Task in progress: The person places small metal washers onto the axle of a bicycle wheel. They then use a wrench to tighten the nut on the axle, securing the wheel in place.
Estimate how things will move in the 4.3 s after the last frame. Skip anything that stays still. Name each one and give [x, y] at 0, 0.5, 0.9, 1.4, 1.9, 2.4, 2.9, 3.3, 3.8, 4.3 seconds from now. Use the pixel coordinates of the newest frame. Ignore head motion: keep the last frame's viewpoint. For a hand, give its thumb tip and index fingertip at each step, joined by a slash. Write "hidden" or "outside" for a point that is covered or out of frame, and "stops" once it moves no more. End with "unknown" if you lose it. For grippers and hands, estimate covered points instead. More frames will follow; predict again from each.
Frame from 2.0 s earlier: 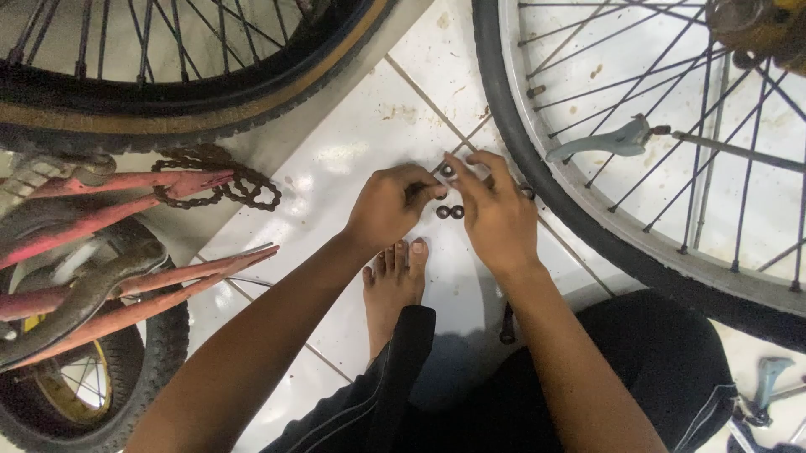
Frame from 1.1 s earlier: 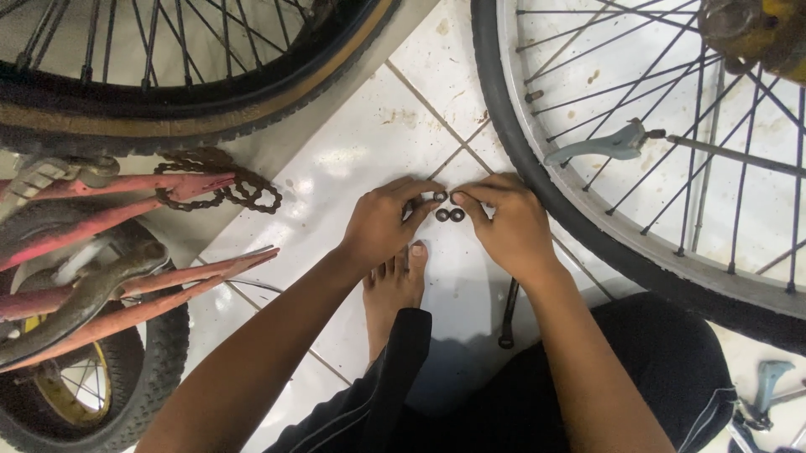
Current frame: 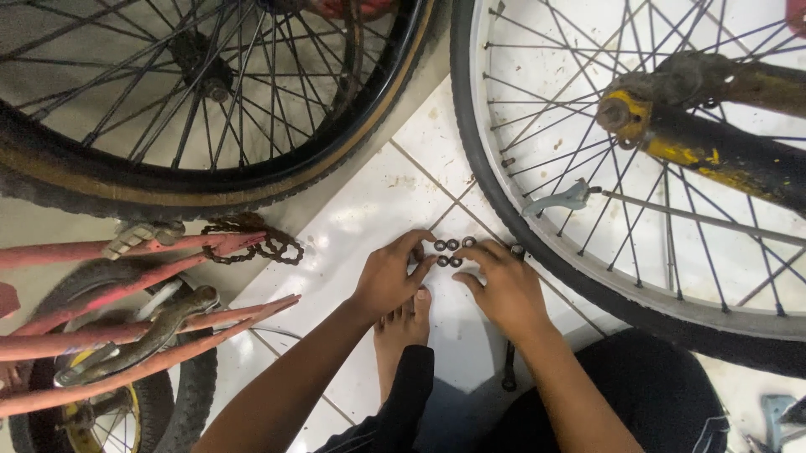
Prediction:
small dark axle nut: [456, 260] [456, 261] [461, 253] [569, 224] [612, 113] [621, 110] [624, 107] stops
left hand: [431, 258]/[433, 240] [439, 270]/[443, 255] [443, 274]/[445, 255] [575, 245]/[577, 204] [604, 120]/[614, 91] [608, 123]/[625, 95] [574, 115]/[669, 86] [568, 123]/[633, 100] [585, 142]/[657, 89] [638, 129]/[603, 80]
right hand: [458, 274]/[456, 255] [462, 271]/[459, 259] [465, 266]/[469, 252] [581, 229]/[588, 231] [582, 195]/[624, 138] [632, 174]/[615, 160] [688, 152]/[616, 153] [671, 145]/[627, 164] [666, 149]/[617, 173] [670, 153]/[616, 169]

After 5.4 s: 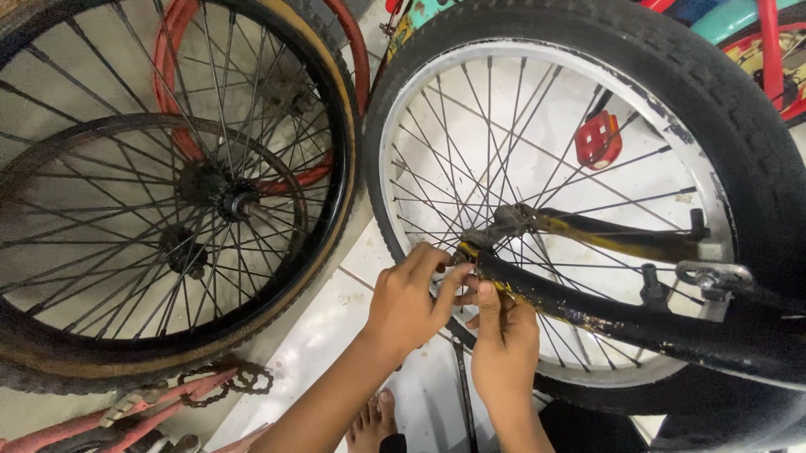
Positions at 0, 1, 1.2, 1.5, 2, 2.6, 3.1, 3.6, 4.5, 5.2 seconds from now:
left hand: [461, 267]/[447, 269] [456, 270]/[451, 269] [442, 273]/[458, 256] [455, 266]/[454, 269] [453, 266]/[448, 264] [456, 278]/[455, 248] [457, 256]/[448, 279] [447, 263]/[454, 252] [434, 267]/[446, 252] [464, 269]/[444, 272]
right hand: [489, 284]/[462, 282] [485, 286]/[459, 284] [489, 284]/[458, 285] [489, 285]/[460, 287] [489, 284]/[458, 289] [488, 285]/[462, 292] [490, 283]/[460, 287] [492, 283]/[457, 290] [489, 283]/[456, 294] [488, 287]/[468, 301]

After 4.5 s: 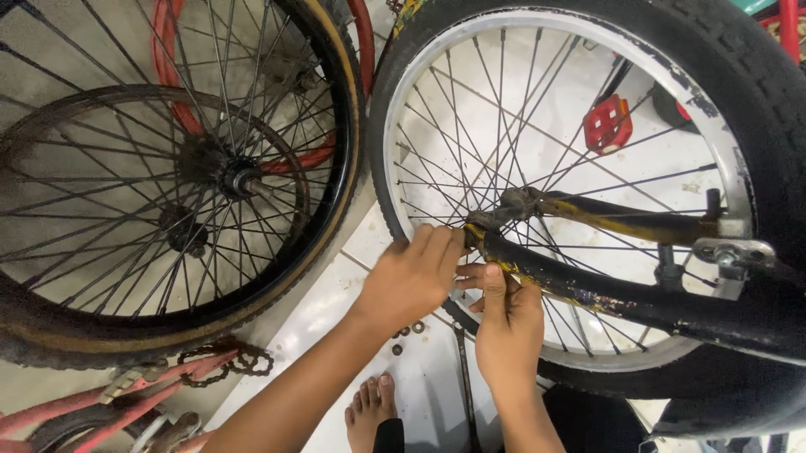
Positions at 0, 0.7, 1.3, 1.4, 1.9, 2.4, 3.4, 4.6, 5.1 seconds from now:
dark metal socket wrench: [465, 384] [465, 384] [465, 384] [468, 385] [448, 382] [463, 348] [469, 282] [460, 277] [455, 275]
left hand: [440, 247]/[452, 233] [470, 250]/[450, 253] [452, 321]/[442, 304] [446, 342]/[440, 328] [445, 356]/[444, 351] [452, 323]/[448, 331] [454, 240]/[466, 224] [444, 236]/[457, 222] [454, 240]/[461, 228]
right hand: [496, 264]/[461, 276] [495, 269]/[473, 283] [460, 368]/[470, 367] [453, 375]/[474, 365] [450, 360]/[444, 362] [471, 371]/[471, 349] [478, 294]/[478, 297] [462, 296]/[468, 284] [452, 293]/[456, 300]

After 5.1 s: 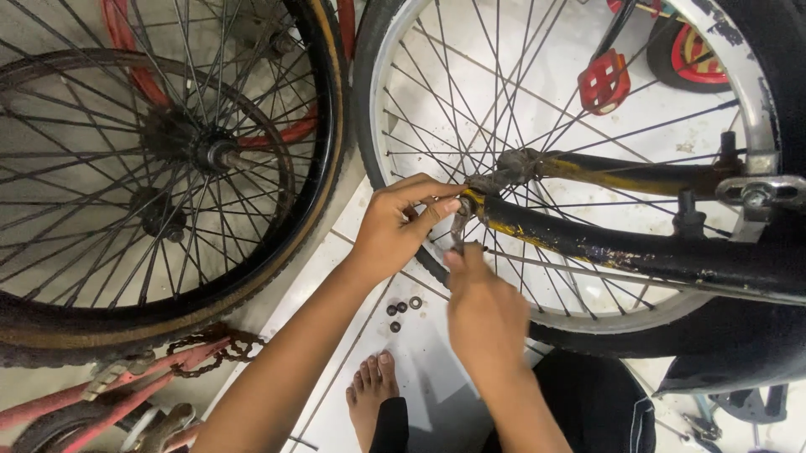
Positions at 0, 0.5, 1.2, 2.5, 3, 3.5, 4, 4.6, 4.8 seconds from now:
dark metal socket wrench: [458, 242] [454, 243] [465, 248] [472, 246] [421, 246] [470, 242] [438, 231] [463, 241] [454, 239]
right hand: [455, 261]/[459, 269] [450, 256]/[440, 267] [464, 258]/[461, 268] [476, 263]/[482, 253] [432, 242]/[429, 251] [472, 257]/[472, 259] [438, 239]/[430, 242] [469, 259]/[454, 259] [451, 252]/[444, 261]

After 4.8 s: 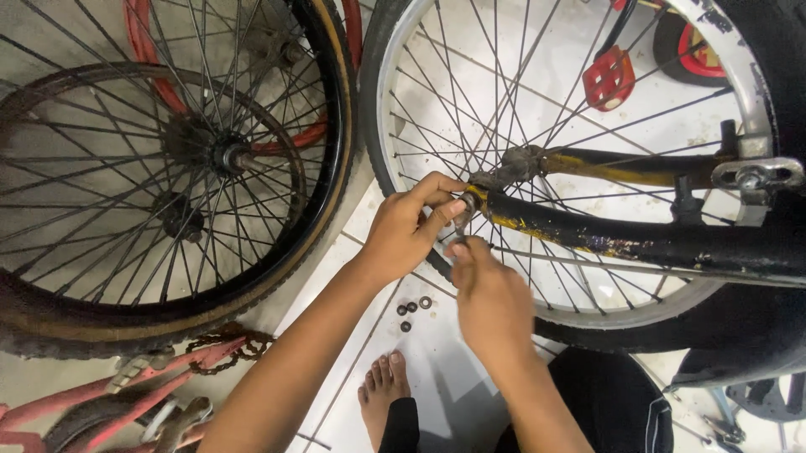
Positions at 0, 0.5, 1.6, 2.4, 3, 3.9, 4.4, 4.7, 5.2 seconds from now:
dark metal socket wrench: [458, 237] [431, 257] [426, 248] [478, 239] [434, 251] [472, 238] [471, 234] [450, 219] [462, 244]
left hand: [458, 200]/[465, 191] [464, 203]/[468, 191] [461, 200]/[464, 192] [463, 203]/[467, 192] [466, 209]/[471, 190] [456, 202]/[469, 182] [460, 198]/[470, 184] [468, 194]/[476, 175] [458, 211]/[469, 184]
right hand: [456, 249]/[450, 259] [443, 240]/[433, 256] [440, 238]/[435, 249] [482, 251]/[479, 246] [441, 235]/[431, 247] [472, 251]/[471, 254] [474, 241]/[459, 272] [437, 227]/[422, 237] [456, 266]/[442, 268]

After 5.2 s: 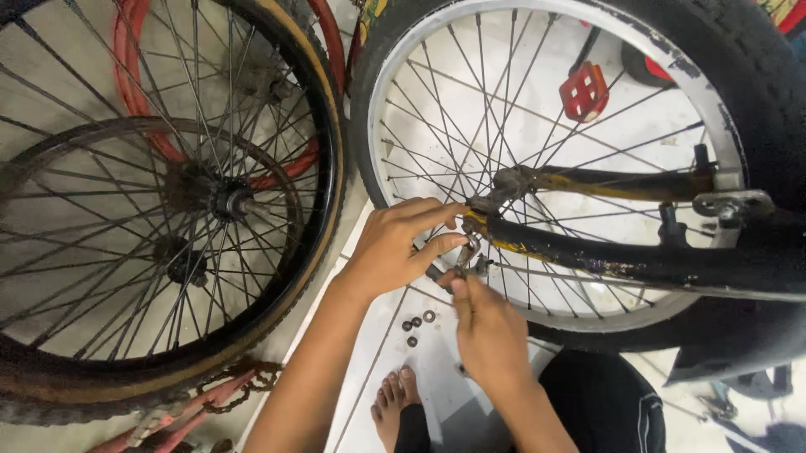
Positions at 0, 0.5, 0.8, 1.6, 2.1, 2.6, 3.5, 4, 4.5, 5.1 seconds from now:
dark metal socket wrench: [463, 262] [489, 276] [475, 251] [409, 298] [391, 332] [367, 332] [415, 273] [497, 140] [528, 57] outside
small dark axle nut: [412, 341] [412, 341] [412, 341] [412, 341] [413, 338] [414, 336] [521, 310] [720, 198] [740, 143] outside
left hand: [460, 237]/[466, 210] [469, 225]/[472, 209] [469, 215]/[469, 203] [421, 258]/[425, 254] [401, 288]/[410, 300] [367, 283]/[380, 299] [452, 285]/[437, 268] [576, 123]/[584, 77] [513, 55]/outside [585, 2]/outside
right hand: [461, 284]/[446, 285] [489, 278]/[498, 286] [472, 268]/[464, 290] [416, 290]/[419, 311] [413, 338]/[408, 328] [412, 339]/[413, 328] [506, 323]/[535, 303] [699, 216]/[747, 174] [720, 152]/[769, 126] outside

